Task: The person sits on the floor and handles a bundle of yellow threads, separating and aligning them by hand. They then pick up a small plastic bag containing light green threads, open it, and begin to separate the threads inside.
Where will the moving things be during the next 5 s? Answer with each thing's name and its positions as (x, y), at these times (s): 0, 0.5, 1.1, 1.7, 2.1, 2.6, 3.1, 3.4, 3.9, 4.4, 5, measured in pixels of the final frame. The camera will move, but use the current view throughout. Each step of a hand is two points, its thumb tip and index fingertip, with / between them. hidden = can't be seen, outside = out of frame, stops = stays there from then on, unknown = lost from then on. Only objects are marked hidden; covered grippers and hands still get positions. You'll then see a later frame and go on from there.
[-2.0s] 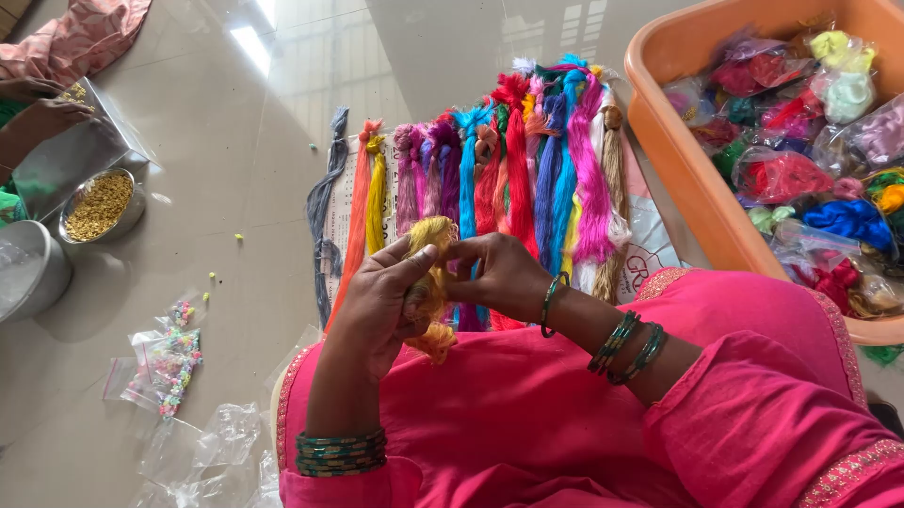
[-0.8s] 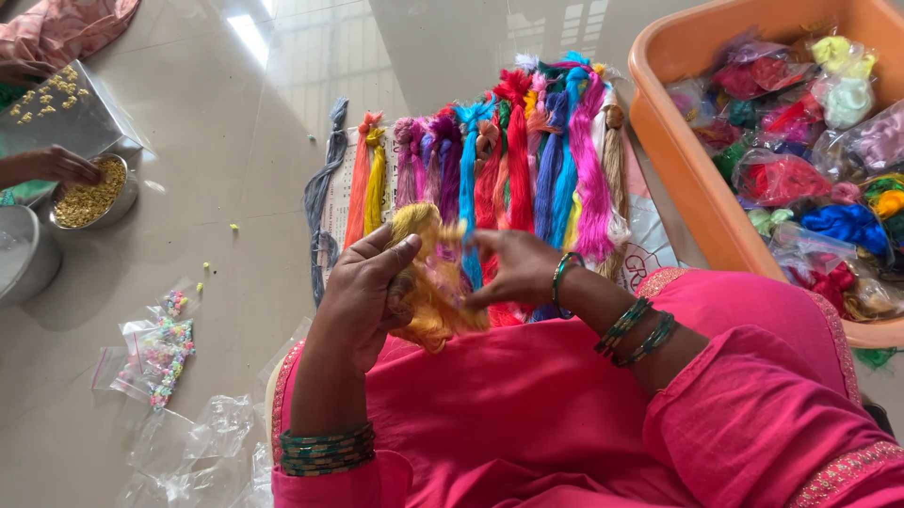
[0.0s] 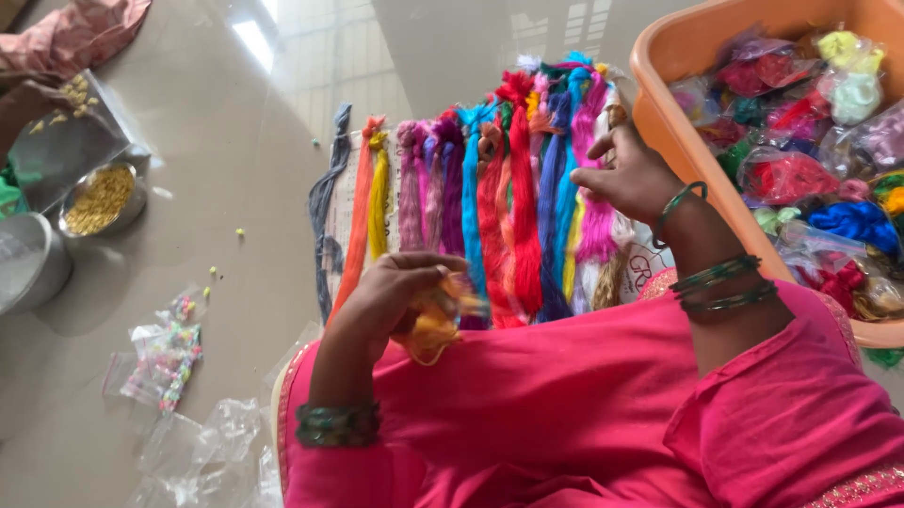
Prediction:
bundle of golden yellow threads: (435, 313) (431, 293) (443, 257) (438, 231) (411, 268) (444, 278) (459, 254) (457, 255) (441, 254) (439, 251) (439, 266)
left hand: (443, 272)/(462, 266) (435, 236)/(443, 248) (438, 212)/(462, 214) (403, 228)/(409, 242) (403, 222)/(415, 255) (441, 234)/(444, 265) (448, 247)/(453, 263) (445, 250)/(447, 253) (436, 240)/(439, 240) (433, 240)/(437, 241) (432, 246)/(435, 250)
right hand: (576, 173)/(590, 153) (546, 216)/(546, 194) (479, 231)/(472, 234) (517, 177)/(501, 198) (502, 214)/(491, 204) (457, 253)/(436, 243) (492, 224)/(484, 221) (492, 217)/(483, 207) (480, 244)/(464, 220) (485, 214)/(478, 198) (494, 275)/(488, 173)

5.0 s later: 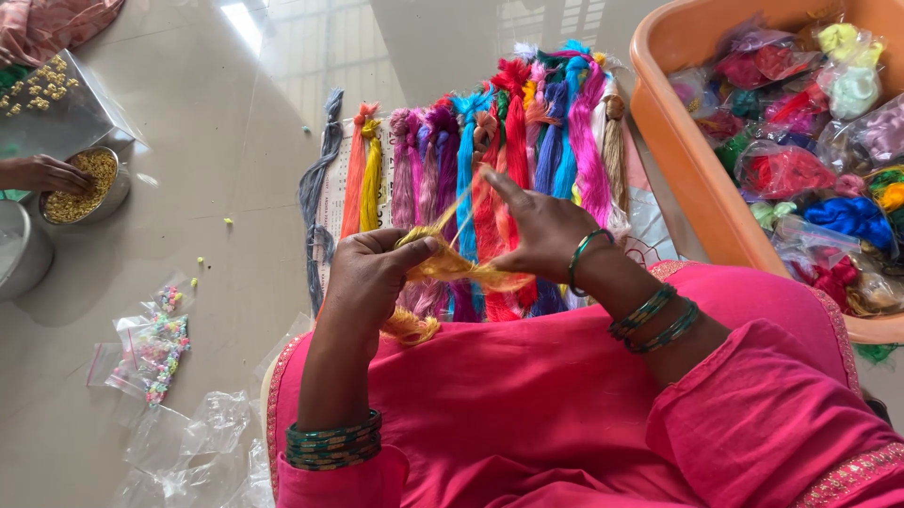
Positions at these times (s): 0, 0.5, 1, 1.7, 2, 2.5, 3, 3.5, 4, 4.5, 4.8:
bundle of golden yellow threads: (438, 262) (416, 268) (441, 269) (452, 255) (458, 244) (457, 253) (414, 290) (443, 270) (451, 281) (446, 236) (431, 230)
left hand: (430, 242)/(434, 246) (423, 243)/(423, 250) (443, 232)/(459, 252) (431, 235)/(452, 250) (431, 232)/(450, 260) (430, 230)/(446, 257) (441, 227)/(454, 242) (456, 225)/(475, 257) (444, 229)/(473, 246) (405, 218)/(425, 223) (386, 208)/(407, 198)
right hand: (493, 270)/(486, 167) (557, 220)/(561, 181) (524, 238)/(518, 201) (491, 229)/(475, 234) (501, 205)/(479, 191) (510, 171)/(495, 194) (560, 160)/(551, 159) (501, 212)/(483, 197) (467, 259)/(447, 252) (519, 181)/(503, 193) (525, 197)/(524, 190)

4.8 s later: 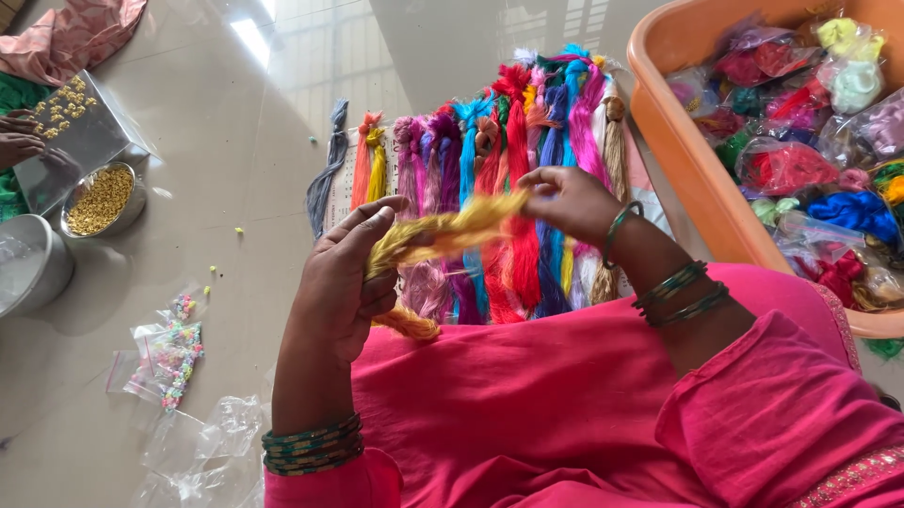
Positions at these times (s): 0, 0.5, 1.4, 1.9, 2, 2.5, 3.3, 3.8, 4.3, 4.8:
bundle of golden yellow threads: (427, 236) (414, 250) (430, 274) (427, 254) (426, 252) (424, 273) (434, 283) (437, 262) (444, 255) (437, 236)
left hand: (379, 215)/(400, 205) (390, 215)/(406, 219) (421, 232)/(432, 240) (420, 255)/(425, 261) (416, 254)/(420, 263) (428, 232)/(445, 247) (427, 226)/(451, 254) (418, 229)/(442, 269) (435, 247)/(444, 247) (435, 264)/(449, 277)
right hand: (521, 201)/(520, 194) (524, 169)/(508, 153) (457, 252)/(442, 240) (492, 210)/(487, 205) (510, 194)/(504, 190) (470, 258)/(439, 196) (454, 285)/(439, 271) (457, 227)/(461, 216) (458, 260)/(458, 254) (486, 182)/(469, 197)

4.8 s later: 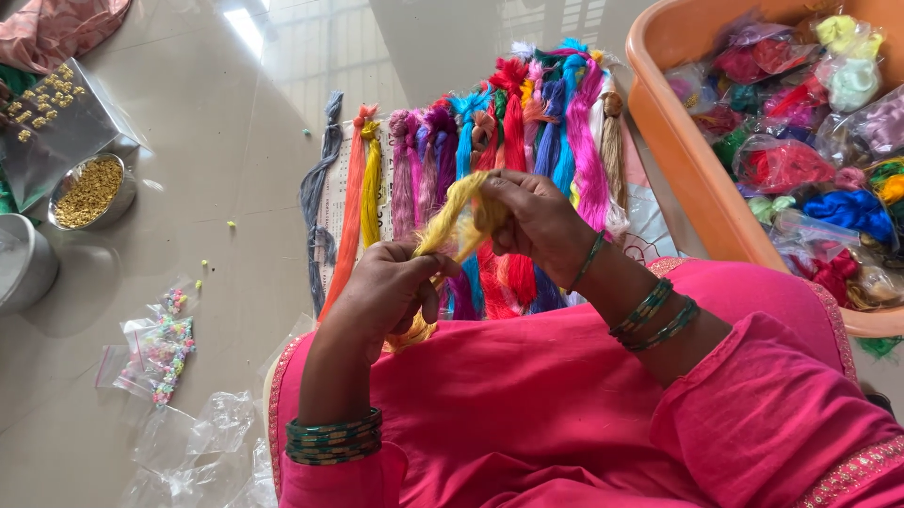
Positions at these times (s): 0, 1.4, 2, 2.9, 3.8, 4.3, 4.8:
bundle of golden yellow threads: (441, 231) (452, 254) (440, 269) (444, 286) (411, 273) (451, 253) (420, 287)
left hand: (439, 260)/(452, 273) (447, 261)/(464, 281) (410, 263)/(430, 283) (443, 238)/(462, 290) (386, 222)/(416, 244) (420, 248)/(452, 300) (371, 229)/(431, 244)
right hand: (490, 177)/(473, 193) (490, 165)/(483, 216) (556, 131)/(544, 180) (459, 328)/(412, 217) (455, 281)/(433, 287) (523, 193)/(508, 199) (473, 328)/(454, 306)

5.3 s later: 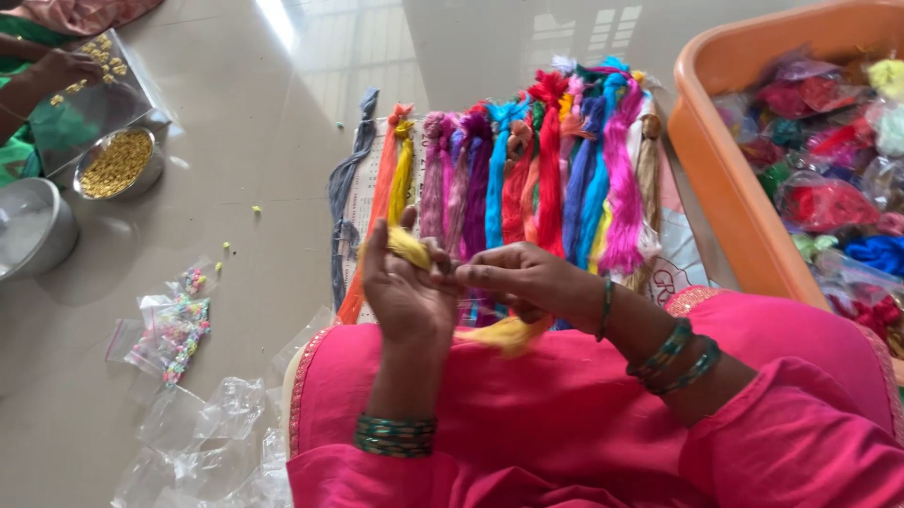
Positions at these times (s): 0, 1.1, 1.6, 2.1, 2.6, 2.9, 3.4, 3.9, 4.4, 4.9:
bundle of golden yellow threads: (441, 279) (596, 179) (599, 222) (590, 216) (549, 225) (508, 269) (616, 241) (734, 171) (568, 242) (616, 241)
left hand: (373, 223)/(410, 211) (420, 240)/(427, 222) (414, 237)/(424, 221) (413, 230)/(425, 212) (518, 232)/(573, 280) (506, 230)/(538, 234) (487, 235)/(505, 249) (446, 238)/(448, 232) (542, 235)/(601, 263) (513, 247)/(537, 231)
right hand: (476, 277)/(461, 289) (603, 194)/(595, 202) (622, 184)/(627, 193) (618, 186)/(616, 192) (583, 219)/(579, 222) (530, 292)/(527, 281) (697, 206)/(689, 220) (788, 148)/(776, 157) (588, 238)/(582, 226) (708, 214)/(704, 213)

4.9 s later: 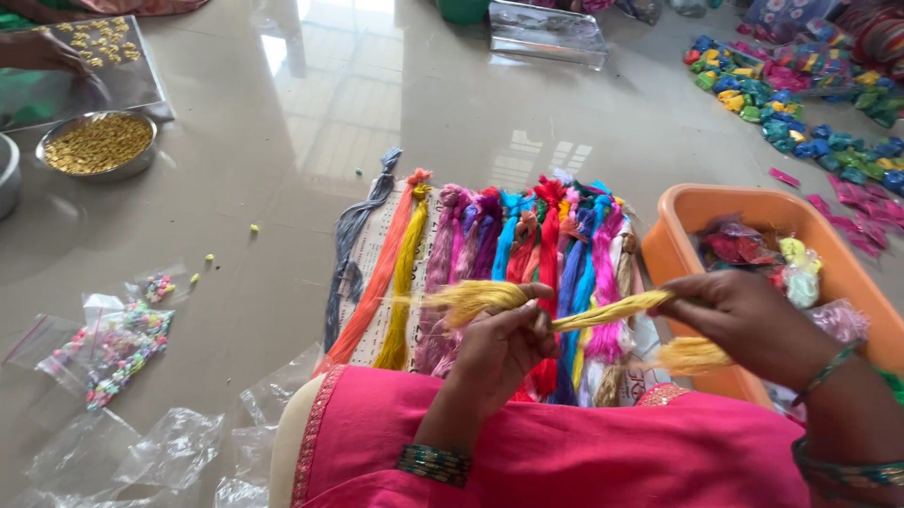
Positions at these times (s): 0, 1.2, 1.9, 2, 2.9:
bundle of golden yellow threads: (600, 313) (720, 290) (667, 297) (648, 306) (556, 407)
left hand: (525, 301)/(546, 293) (476, 387)/(492, 368) (370, 318)/(400, 312) (508, 358)/(533, 360) (497, 318)/(524, 315)
right hand: (665, 307)/(658, 308) (773, 281)/(757, 274) (713, 288)/(692, 276) (682, 303)/(672, 291) (594, 449)/(585, 435)

